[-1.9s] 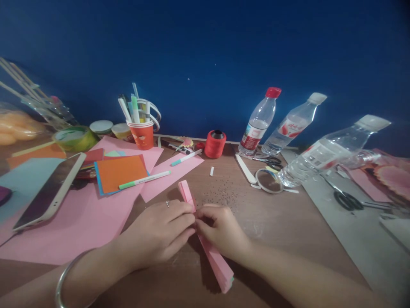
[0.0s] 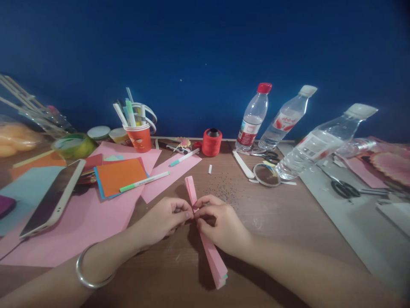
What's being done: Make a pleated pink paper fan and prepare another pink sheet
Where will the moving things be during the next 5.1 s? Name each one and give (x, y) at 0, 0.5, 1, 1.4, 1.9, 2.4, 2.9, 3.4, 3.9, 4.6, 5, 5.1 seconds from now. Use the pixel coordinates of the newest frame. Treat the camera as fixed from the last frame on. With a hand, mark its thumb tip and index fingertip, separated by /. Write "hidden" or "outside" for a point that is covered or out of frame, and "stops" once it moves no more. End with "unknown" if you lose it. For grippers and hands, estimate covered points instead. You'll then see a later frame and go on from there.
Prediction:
pleated pink paper fan: (201, 228) (201, 229) (201, 228) (201, 225) (203, 224) (204, 217) stops
piece of red thread: (194, 210) (195, 213) (195, 211) (196, 213) (199, 212) (202, 211) stops
left hand: (195, 213)/(190, 221) (193, 215)/(189, 223) (195, 213)/(190, 223) (191, 217)/(189, 225) (192, 213)/(193, 220) (192, 213)/(194, 218) (192, 211)/(195, 216) (181, 216)/(181, 222) (172, 219)/(172, 225) (175, 211)/(175, 216) (194, 213)/(196, 215) (193, 212)/(194, 216)
right hand: (202, 221)/(192, 222) (196, 222)/(195, 225) (208, 228)/(207, 231) (213, 227)/(215, 229) (212, 224)/(214, 229) (215, 213)/(215, 220) (225, 209)/(228, 212) (234, 204)/(237, 207) (232, 205)/(234, 210) (225, 198)/(223, 201) (210, 213)/(210, 215) (210, 211)/(211, 215)

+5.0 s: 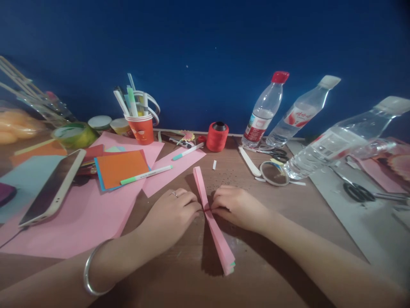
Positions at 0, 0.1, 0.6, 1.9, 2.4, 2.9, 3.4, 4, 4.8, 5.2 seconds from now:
pleated pink paper fan: (208, 214) (208, 214) (211, 208) (213, 214) (218, 206) (221, 205) (213, 213) (206, 219) stops
piece of red thread: (207, 210) (207, 209) (208, 203) (209, 209) (207, 215) (208, 218) (206, 216) stops
left hand: (196, 210)/(198, 211) (195, 208)/(196, 212) (196, 204)/(198, 211) (194, 208)/(195, 213) (204, 225)/(202, 221) (195, 216)/(197, 227) (196, 223)/(199, 214) (192, 219)/(198, 222) (187, 225)/(195, 224) (187, 225)/(195, 227)
right hand: (213, 210)/(213, 213) (213, 208)/(214, 212) (214, 202)/(216, 207) (215, 217)/(210, 216) (208, 219)/(213, 226) (211, 219)/(216, 223) unknown

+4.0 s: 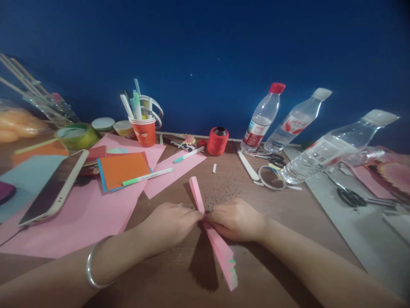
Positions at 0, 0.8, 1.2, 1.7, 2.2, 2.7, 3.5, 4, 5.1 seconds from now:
left hand: (192, 221)/(198, 224) (187, 227)/(195, 226) (188, 227)/(195, 229) (186, 225)/(202, 225) (184, 227)/(200, 227) (185, 228)/(191, 233) (185, 229)/(189, 235) (185, 229)/(190, 236) (193, 223)/(190, 227)
right hand: (210, 222)/(207, 223) (208, 223)/(205, 225) (209, 224)/(205, 224) (220, 213)/(218, 218) (221, 213)/(223, 220) (211, 219)/(204, 223) (210, 223)/(206, 225) (209, 219)/(206, 221) (210, 221)/(197, 224)

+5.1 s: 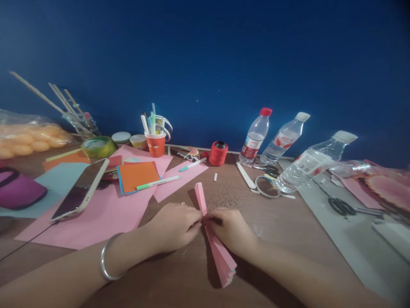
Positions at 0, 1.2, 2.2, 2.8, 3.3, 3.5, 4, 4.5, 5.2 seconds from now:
left hand: (197, 222)/(194, 227) (199, 224)/(200, 229) (201, 222)/(202, 222) (204, 223)/(204, 222) (201, 220)/(202, 220) (201, 221)/(202, 221) (203, 216)/(207, 219) (203, 212)/(201, 222) (202, 213)/(201, 220)
right hand: (212, 223)/(201, 224) (212, 222)/(204, 226) (215, 226)/(209, 222) (214, 226)/(212, 221) (213, 225)/(210, 221) (214, 224)/(209, 223) (212, 217)/(208, 222) (212, 215)/(208, 217) (210, 219)/(205, 220)

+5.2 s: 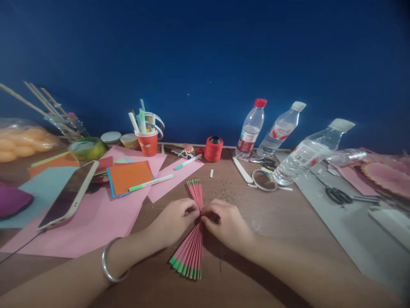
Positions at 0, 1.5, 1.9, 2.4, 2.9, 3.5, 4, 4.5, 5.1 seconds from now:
right hand: (206, 217)/(201, 219) (207, 220)/(207, 222) (215, 218)/(214, 221) (213, 219)/(214, 224) (231, 217)/(233, 221) (210, 212)/(208, 219) (203, 206)/(206, 210) (205, 207)/(207, 216) (203, 205)/(204, 210)

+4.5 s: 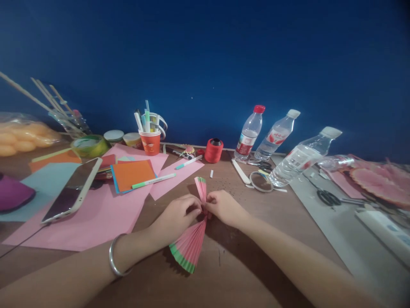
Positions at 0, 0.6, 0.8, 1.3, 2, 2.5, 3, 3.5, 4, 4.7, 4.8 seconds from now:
pleated pink paper fan: (202, 217) (203, 216) (203, 216) (198, 212) (202, 210) (204, 208) (204, 211) (206, 208) (200, 209) stops
left hand: (198, 210)/(201, 215) (202, 210)/(201, 216) (203, 212)/(201, 217) (201, 206)/(199, 212) (200, 202)/(194, 209) (199, 201)/(195, 208) (201, 204)/(197, 211) (206, 204)/(202, 213) (200, 201)/(195, 209) stops
right hand: (206, 205)/(208, 213) (204, 203)/(205, 208) (205, 203)/(204, 208) (205, 199)/(206, 204) (208, 205)/(210, 210) (209, 206)/(204, 210) (203, 212)/(204, 214) (204, 214)/(205, 215) (206, 210)/(205, 214) (208, 208)/(213, 214) (208, 208)/(214, 215)

